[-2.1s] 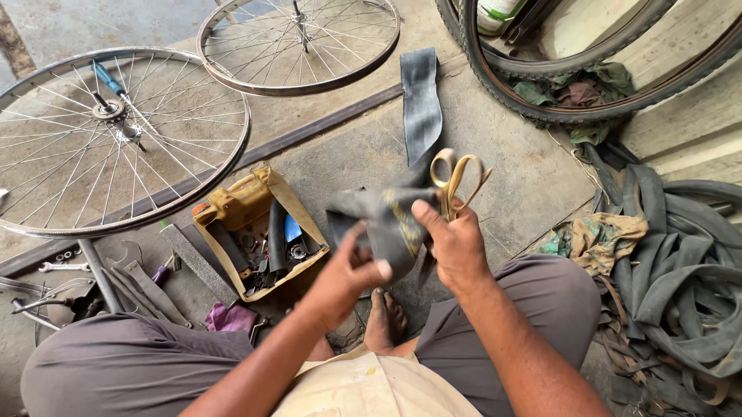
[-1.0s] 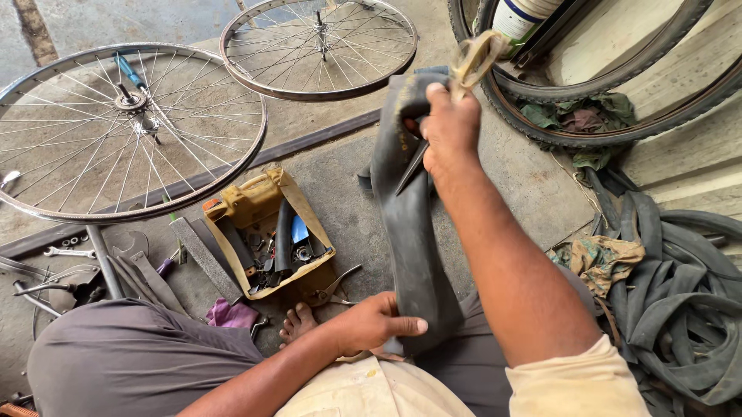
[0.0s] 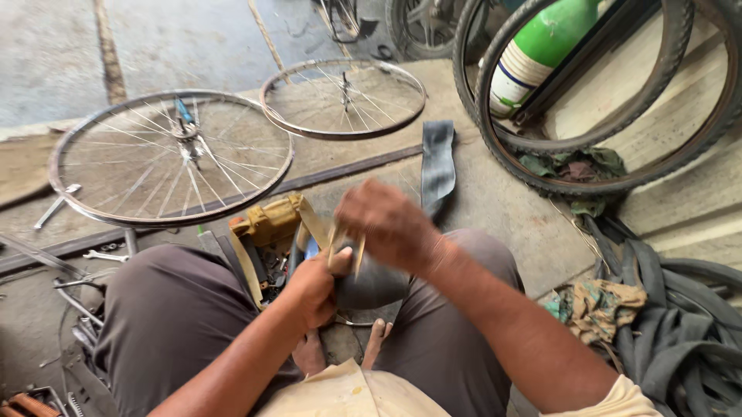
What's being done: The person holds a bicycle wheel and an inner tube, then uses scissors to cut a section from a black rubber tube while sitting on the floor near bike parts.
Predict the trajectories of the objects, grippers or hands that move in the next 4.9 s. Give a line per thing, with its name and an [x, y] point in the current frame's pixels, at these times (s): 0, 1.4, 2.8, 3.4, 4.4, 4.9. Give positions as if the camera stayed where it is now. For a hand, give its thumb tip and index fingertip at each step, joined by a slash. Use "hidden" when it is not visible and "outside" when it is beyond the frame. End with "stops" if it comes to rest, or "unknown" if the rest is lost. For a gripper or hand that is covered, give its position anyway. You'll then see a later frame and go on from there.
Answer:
brass-handled scissors: [345, 243] [393, 197] [461, 143] [421, 214] [397, 222] [398, 225]
black rubber inner tube piece: [383, 269] [407, 180] [412, 179] [406, 155] [404, 162] [405, 162]
left hand: [347, 249]/[357, 248] [392, 175]/[395, 183] [400, 178]/[407, 168] [378, 133]/[381, 123] [388, 160]/[392, 144] [387, 160]/[391, 143]
right hand: [346, 227]/[341, 218] [395, 259]/[416, 207] [427, 163]/[431, 155] [409, 241]/[408, 236] [376, 240]/[386, 243] [376, 242]/[386, 239]

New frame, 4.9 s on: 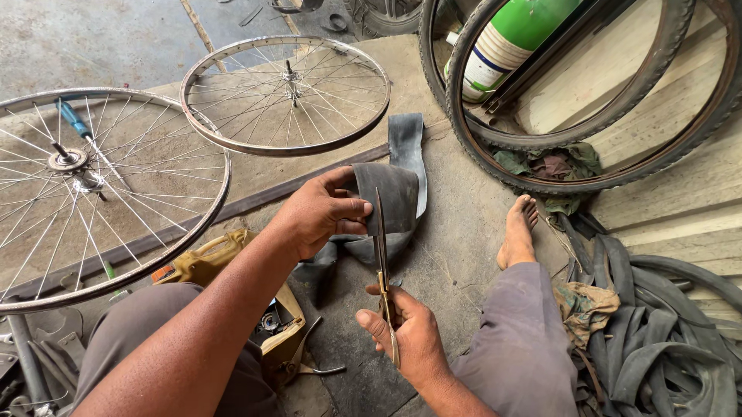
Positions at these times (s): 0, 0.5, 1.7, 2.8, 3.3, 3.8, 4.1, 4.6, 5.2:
black rubber inner tube piece: [390, 203] [390, 203] [389, 202] [390, 205] [396, 213] [399, 224] [396, 224] [399, 230] [400, 231]
left hand: [368, 205]/[370, 174] [369, 206]/[370, 176] [370, 210]/[366, 174] [368, 213]/[370, 178] [372, 224]/[377, 187] [373, 230]/[380, 196] [367, 223]/[375, 193] [372, 232]/[381, 203] [368, 230]/[378, 208]
right hand: [358, 312]/[369, 294] [359, 312]/[368, 297] [358, 312]/[370, 299] [357, 322]/[374, 315] [360, 318]/[376, 315] [358, 316]/[370, 314] stops

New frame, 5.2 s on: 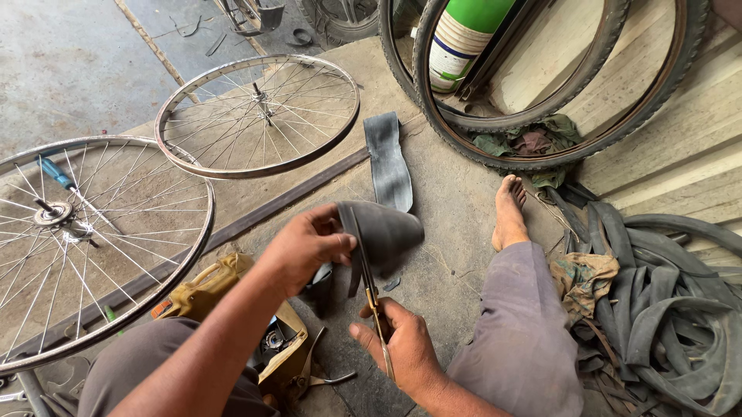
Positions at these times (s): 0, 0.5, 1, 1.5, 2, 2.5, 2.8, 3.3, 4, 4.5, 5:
brass-handled scissors: [371, 294] [366, 298] [367, 297] [367, 297] [364, 303] [364, 299] [362, 303] [365, 300] [382, 290] [367, 299] [361, 306]
black rubber inner tube piece: [383, 235] [374, 229] [377, 238] [379, 238] [371, 234] [374, 239] [367, 233] [374, 238] [396, 206] [380, 220] [362, 222]
left hand: [351, 240]/[358, 216] [344, 227]/[350, 212] [351, 242]/[354, 213] [346, 243]/[353, 221] [336, 230]/[343, 222] [346, 242]/[350, 214] [336, 227]/[342, 213] [344, 241]/[350, 217] [366, 196]/[360, 155] [349, 236]/[347, 193] [338, 240]/[333, 198]
right hand: [353, 330]/[366, 323] [353, 332]/[366, 332] [353, 330]/[366, 327] [349, 332]/[363, 320] [352, 334]/[365, 334] [351, 334]/[363, 332] [351, 337]/[363, 336] [351, 334]/[363, 334] [362, 314]/[376, 312] [348, 333]/[359, 326] [345, 341]/[358, 338]

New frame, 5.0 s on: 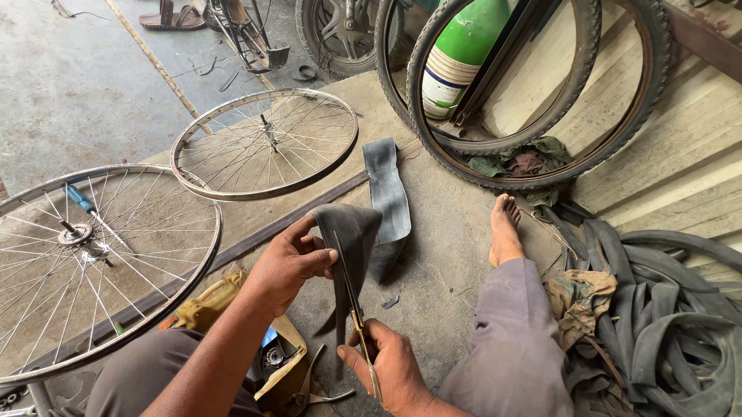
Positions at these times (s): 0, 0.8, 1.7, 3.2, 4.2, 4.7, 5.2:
black rubber inner tube piece: [357, 237] [362, 252] [361, 254] [362, 256] [359, 252] [359, 248] [365, 250]
left hand: [334, 253]/[331, 216] [335, 259]/[338, 225] [330, 258]/[335, 236] [332, 263]/[335, 233] [327, 252]/[335, 234] [333, 264]/[336, 228] [338, 269]/[344, 239]

